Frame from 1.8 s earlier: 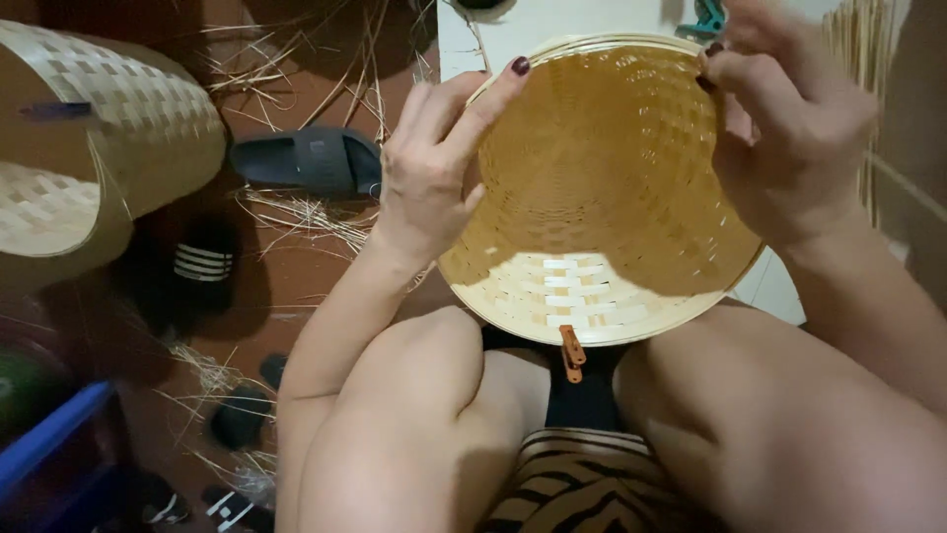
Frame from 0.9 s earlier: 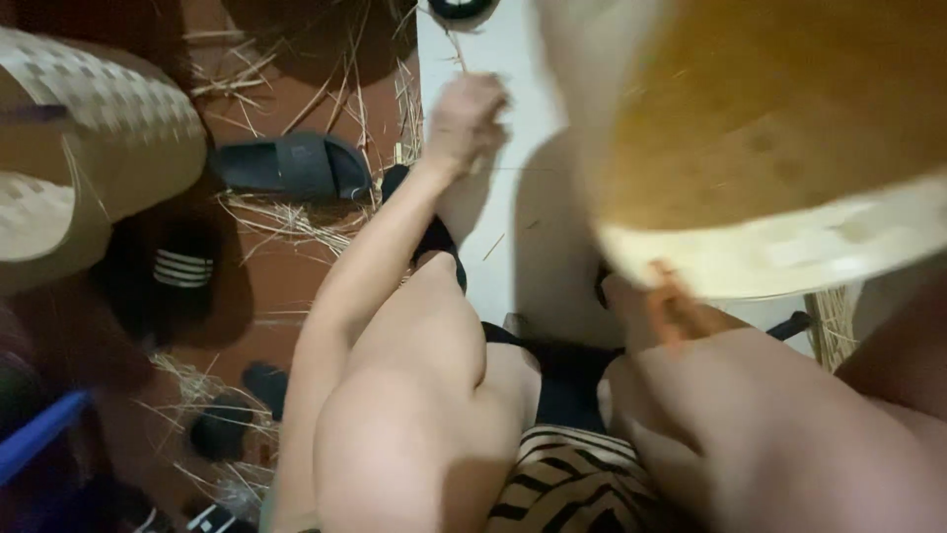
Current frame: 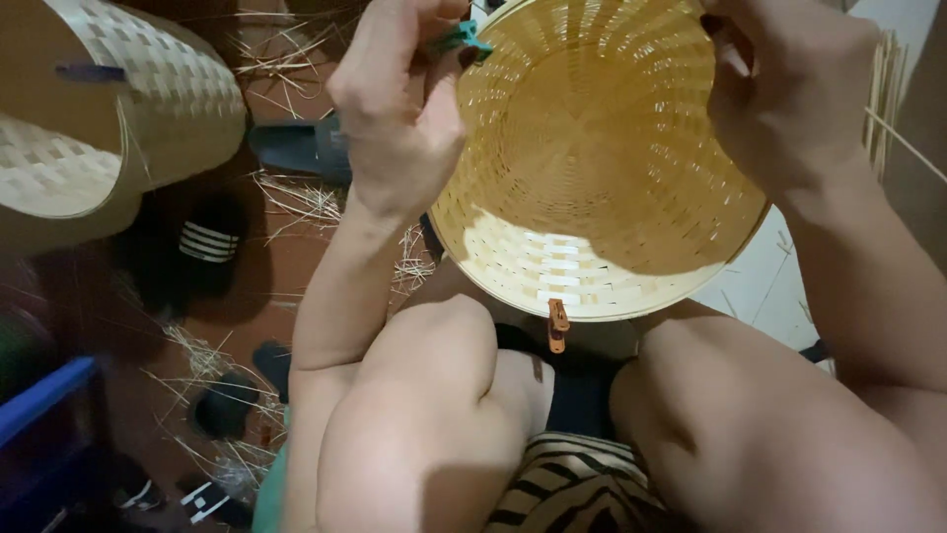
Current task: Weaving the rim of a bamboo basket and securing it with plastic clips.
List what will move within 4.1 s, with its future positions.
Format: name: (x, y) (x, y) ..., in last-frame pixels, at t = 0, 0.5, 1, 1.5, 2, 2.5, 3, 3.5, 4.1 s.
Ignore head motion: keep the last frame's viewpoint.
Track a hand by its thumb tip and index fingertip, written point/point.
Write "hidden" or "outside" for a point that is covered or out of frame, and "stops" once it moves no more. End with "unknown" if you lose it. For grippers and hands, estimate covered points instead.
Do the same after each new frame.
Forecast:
woven bamboo basket: (595, 151) (572, 158) (586, 160) (605, 154) (589, 187) (604, 193) (608, 186) (604, 182) (588, 169)
teal plastic clip: (459, 40) (428, 147) (407, 220) (462, 281) (475, 314) (478, 318) (478, 316) (473, 313) (435, 261)
orange-brown plastic clip: (558, 326) (607, 322) (708, 279) (776, 203) (771, 208) (777, 229) (779, 224) (772, 226) (738, 256)
thin bamboo rim strip: (511, 9) (510, 8) (509, 6) (508, 23) (524, 48) (541, 49) (538, 41) (543, 41) (516, 29)
left hand: (451, 53)/(452, 6) (516, 39)/outside (446, 83)/(491, 16) (452, 148)/(450, 94) (480, 105)/(495, 53) (482, 101)/(507, 68) (452, 191)/(470, 104) (454, 175)/(472, 104) (467, 94)/(461, 48)

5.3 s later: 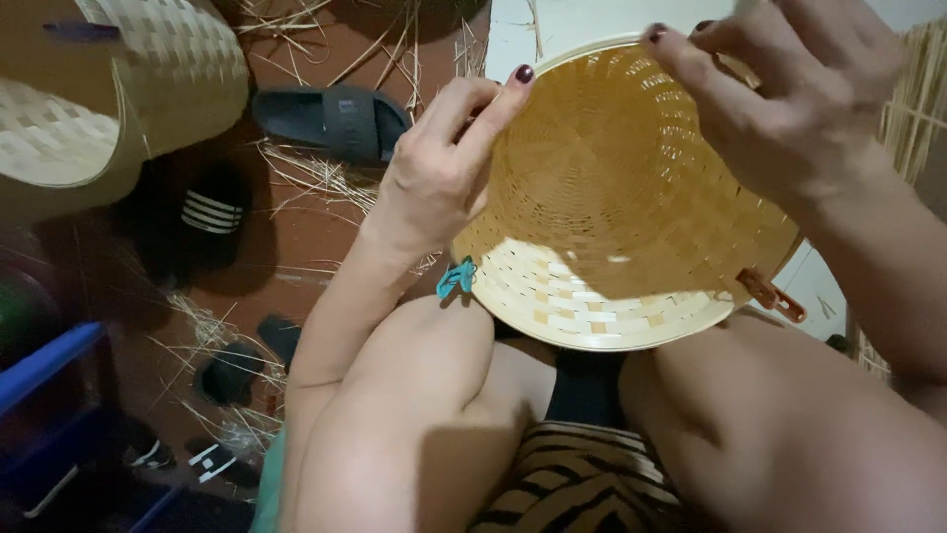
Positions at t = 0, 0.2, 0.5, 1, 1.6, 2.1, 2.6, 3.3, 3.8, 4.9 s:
woven bamboo basket: (621, 192) (619, 197) (624, 196) (637, 191) (645, 195) (666, 194) (655, 193) (665, 199) (663, 202) (648, 197)
teal plastic clip: (456, 278) (455, 281) (456, 278) (474, 290) (479, 293) (536, 328) (529, 336) (535, 339) (536, 340) (547, 351)
orange-brown plastic clip: (771, 293) (770, 295) (771, 298) (796, 280) (805, 285) (864, 217) (861, 214) (873, 218) (868, 219) hidden
thin bamboo rim strip: (592, 44) (592, 53) (603, 44) (665, 28) (660, 35) (620, 40) (638, 39) (656, 45) (673, 38) (621, 24)
left hand: (482, 132)/(527, 76) (473, 130)/(515, 88) (505, 127)/(545, 73) (534, 74)/(610, 30) (535, 86)/(607, 48) (554, 110)/(588, 44) (536, 98)/(561, 74) (557, 123)/(591, 69) (545, 129)/(587, 70) (538, 70)/(562, 40)
right hand: (708, 51)/(654, 55) (689, 61)/(679, 56) (707, 58)/(680, 50) (772, 65)/(745, 58) (747, 44)/(729, 39) (708, 54)/(679, 34) (737, 36)/(725, 31) (735, 63)/(724, 31) (767, 33)/(747, 23) (755, 32)/(712, 34)

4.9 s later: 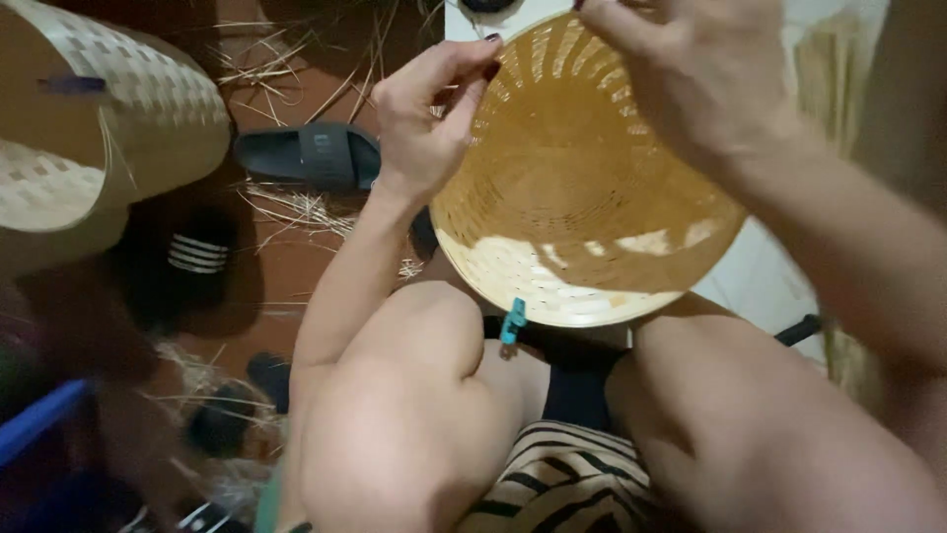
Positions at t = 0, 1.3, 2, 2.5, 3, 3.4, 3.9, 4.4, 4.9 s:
woven bamboo basket: (586, 170) (582, 195) (584, 202) (584, 195) (592, 188) (591, 191) (606, 185) (611, 174) (597, 192)
teal plastic clip: (513, 321) (528, 322) (524, 325) (526, 327) (533, 326) (530, 333) (541, 330) (590, 333) (579, 342)
orange-brown plastic clip: hidden (793, 137) (814, 145) (797, 146) (791, 139) (784, 148) hidden hidden hidden
thin bamboo rim strip: (540, 22) (542, 93) (541, 102) (558, 75) (545, 61) (575, 47) (632, 38) (566, 27) (603, 51)
left hand: (478, 69)/(493, 41) (509, 112)/(546, 83) (512, 118)/(544, 93) (502, 117)/(545, 80) (500, 110)/(503, 76) (541, 99)/(553, 38) (517, 93)/(589, 49) (497, 118)/(531, 46) (532, 72)/(573, 43)
right hand: (649, 18)/(615, 23) (591, 72)/(625, 81) (574, 92)/(585, 72) (622, 73)/(604, 74) (627, 52)/(600, 57) (613, 56)/(596, 55) (706, 52)/(687, 48) (659, 20)/(617, 21) (654, 41)/(638, 35)

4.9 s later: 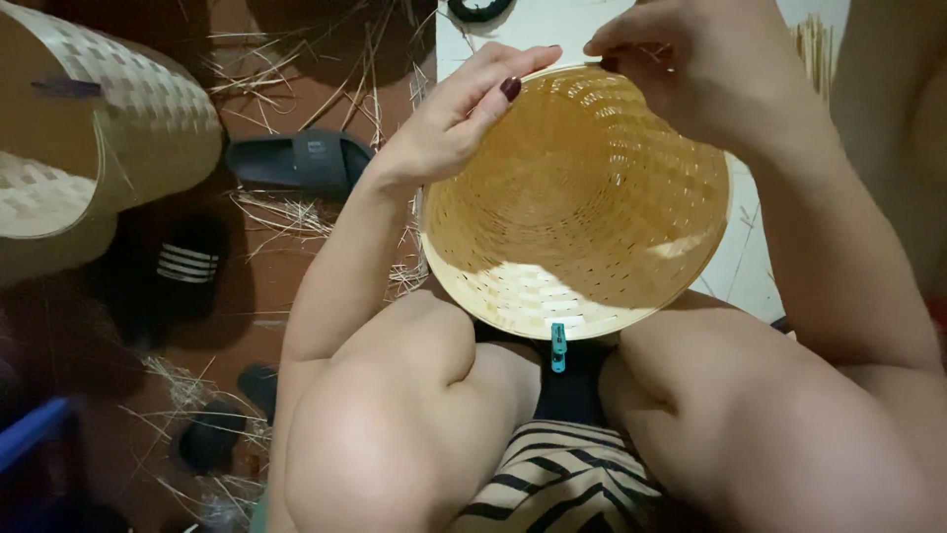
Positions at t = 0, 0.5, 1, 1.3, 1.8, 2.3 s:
woven bamboo basket: (574, 200) (572, 207) (567, 212) (562, 208) (556, 212) (550, 206)
thin bamboo rim strip: (577, 64) (560, 87) (555, 93) (556, 86) (560, 97) (549, 76)
left hand: (510, 83)/(549, 56) (516, 101)/(554, 87) (522, 105)/(558, 95) (518, 98)/(554, 90) (518, 104)/(552, 90) (515, 83)/(549, 70)
right hand: (625, 55)/(610, 50) (623, 76)/(593, 71) (616, 85)/(583, 78) (615, 80)/(595, 75) (622, 106)/(602, 103) (606, 81)/(587, 77)

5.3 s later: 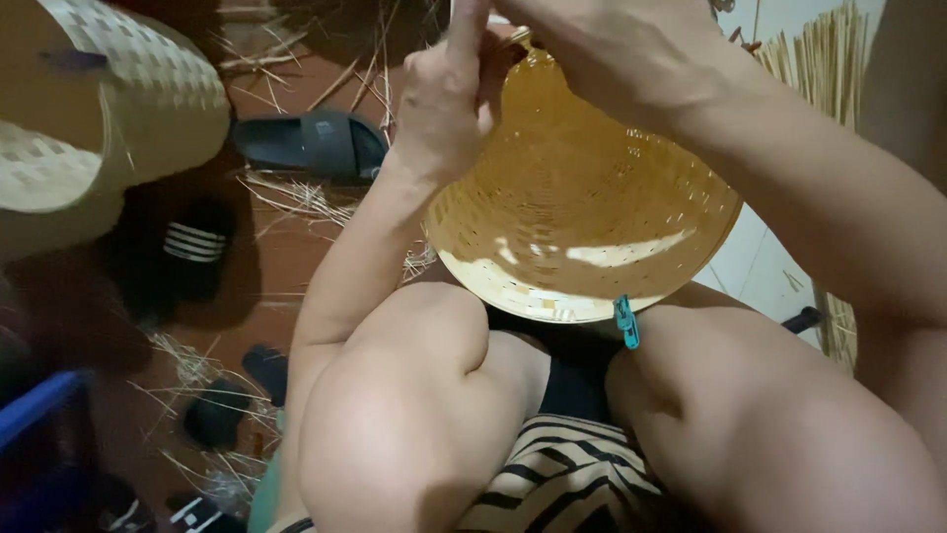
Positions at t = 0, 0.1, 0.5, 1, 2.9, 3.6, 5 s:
orange-brown plastic clip: hidden hidden (627, 25) (626, 41) (629, 52) hidden hidden
thin bamboo rim strip: (522, 34) (521, 35) (580, 17) (566, 24) (559, 32) (541, 43) (567, 43)
left hand: (496, 65)/outside (497, 68)/outside (498, 67)/(521, 42) (498, 72)/(522, 40) (491, 74)/(526, 42) (486, 79)/(521, 43) (481, 85)/(538, 43)

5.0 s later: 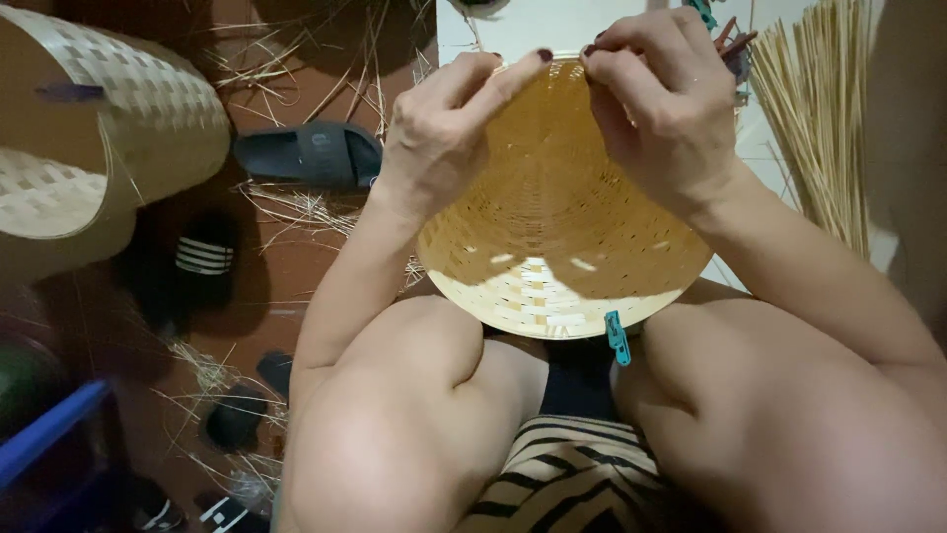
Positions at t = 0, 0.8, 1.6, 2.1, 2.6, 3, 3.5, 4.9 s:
woven bamboo basket: (567, 198) (566, 204) (567, 202) (577, 201) (591, 190) (605, 87) (579, 100) (254, 124)
teal plastic clip: (617, 338) (613, 342) (615, 340) (621, 343) (637, 339) (575, 252) (558, 242) (361, 201)
orange-brown plastic clip: hidden hidden (570, 56) (575, 49) (604, 22) hidden hidden hidden
thin bamboo rim strip: (567, 53) (570, 63) (528, 64) (609, 53) (635, 35) hidden hidden hidden
left hand: (478, 96)/(536, 55) (484, 98)/(555, 67) (484, 100)/(552, 59) (481, 91)/(555, 51) (458, 89)/(476, 21) (417, 155)/(411, 82) (435, 141)/(410, 78) (256, 298)/(224, 286)
right hand: (610, 74)/(603, 68) (596, 99)/(596, 61) (583, 68)/(590, 55) (666, 120)/(690, 10) (712, 133)/(701, 69) (779, 76)/(768, 49) (771, 86)/(757, 75) (652, 132)/(642, 89)

